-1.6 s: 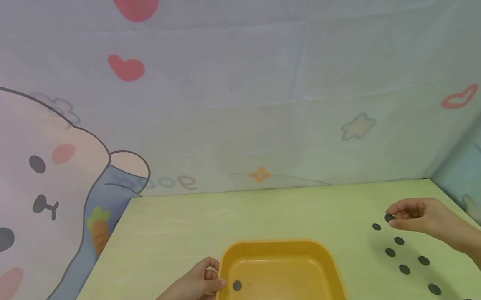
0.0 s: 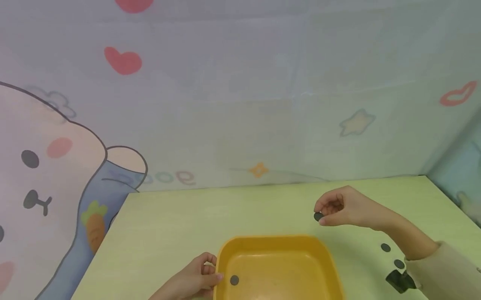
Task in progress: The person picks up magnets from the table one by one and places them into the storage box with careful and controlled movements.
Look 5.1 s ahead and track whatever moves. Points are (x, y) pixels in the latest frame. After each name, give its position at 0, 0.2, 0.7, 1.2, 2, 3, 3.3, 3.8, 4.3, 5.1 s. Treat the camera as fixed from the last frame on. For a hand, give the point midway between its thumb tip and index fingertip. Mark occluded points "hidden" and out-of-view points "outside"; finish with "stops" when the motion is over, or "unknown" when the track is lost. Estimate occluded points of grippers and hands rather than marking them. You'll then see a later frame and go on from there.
black round magnet: (319, 217) (311, 216) (297, 214) (284, 214) (264, 220) (252, 262) stops
right hand: (313, 214) (306, 214) (294, 212) (280, 213) (261, 217) (245, 226) (250, 220) (278, 203) (318, 191) (365, 198)

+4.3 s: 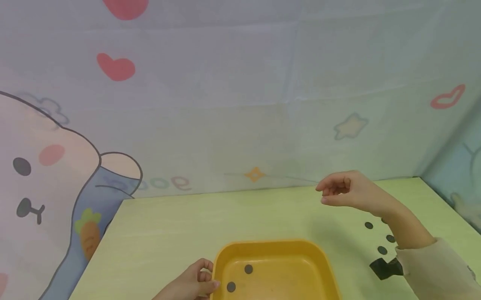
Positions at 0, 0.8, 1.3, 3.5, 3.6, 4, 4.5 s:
right hand: (314, 194) (360, 200) (392, 213) (409, 244) (406, 244) (401, 248) (399, 250)

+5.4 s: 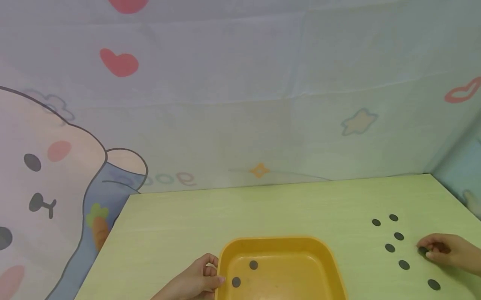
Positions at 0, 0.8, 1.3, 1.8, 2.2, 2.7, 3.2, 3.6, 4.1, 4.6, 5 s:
black round magnet: (423, 251) (411, 229) (403, 215) (384, 212) (366, 211) (344, 214) (329, 214) (319, 215) (303, 218) (284, 224) hidden

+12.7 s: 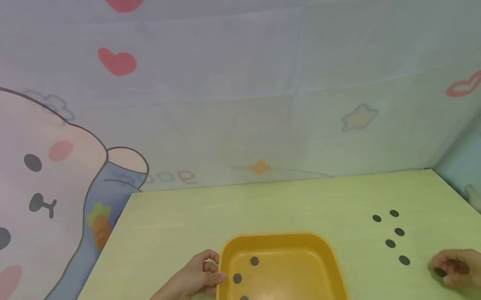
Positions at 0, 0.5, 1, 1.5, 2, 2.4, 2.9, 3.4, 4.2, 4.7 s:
black round magnet: hidden hidden (427, 252) (414, 245) (395, 237) (379, 233) (361, 227) (346, 223) (322, 221) (304, 222)

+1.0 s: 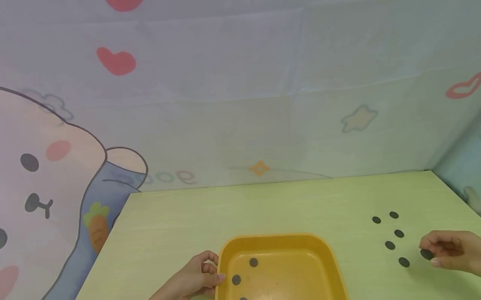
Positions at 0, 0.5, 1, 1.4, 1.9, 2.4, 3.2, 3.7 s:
black round magnet: (427, 254) (414, 246) (395, 238) (378, 234) (361, 228) (345, 224) (322, 222) (304, 224)
right hand: (410, 246) (402, 239) (386, 233) (373, 229) (356, 224) (341, 221) (318, 220) (299, 222)

